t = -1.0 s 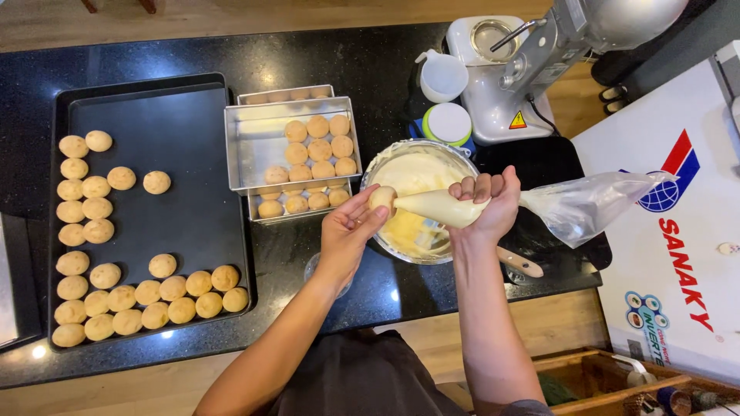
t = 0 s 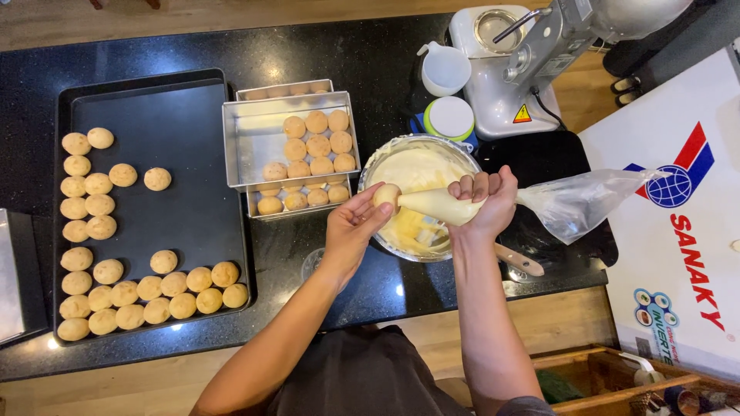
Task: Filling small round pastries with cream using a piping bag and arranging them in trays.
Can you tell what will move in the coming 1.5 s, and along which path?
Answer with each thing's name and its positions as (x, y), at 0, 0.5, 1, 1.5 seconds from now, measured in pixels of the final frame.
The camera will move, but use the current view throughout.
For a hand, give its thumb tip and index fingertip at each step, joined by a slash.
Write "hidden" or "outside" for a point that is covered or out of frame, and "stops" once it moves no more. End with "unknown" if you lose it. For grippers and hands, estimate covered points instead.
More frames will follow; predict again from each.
small round golden pastry: (386, 198) (392, 200) (410, 234) (347, 196)
clear piping bag of cream: (499, 202) (504, 211) (557, 239) (556, 243)
left hand: (388, 208)/(385, 183) (395, 207)/(393, 186) (408, 247)/(419, 221) (344, 205)/(349, 187)
right hand: (508, 167)/(494, 200) (520, 177)/(499, 205) (583, 211)/(552, 233) (581, 213)/(554, 231)

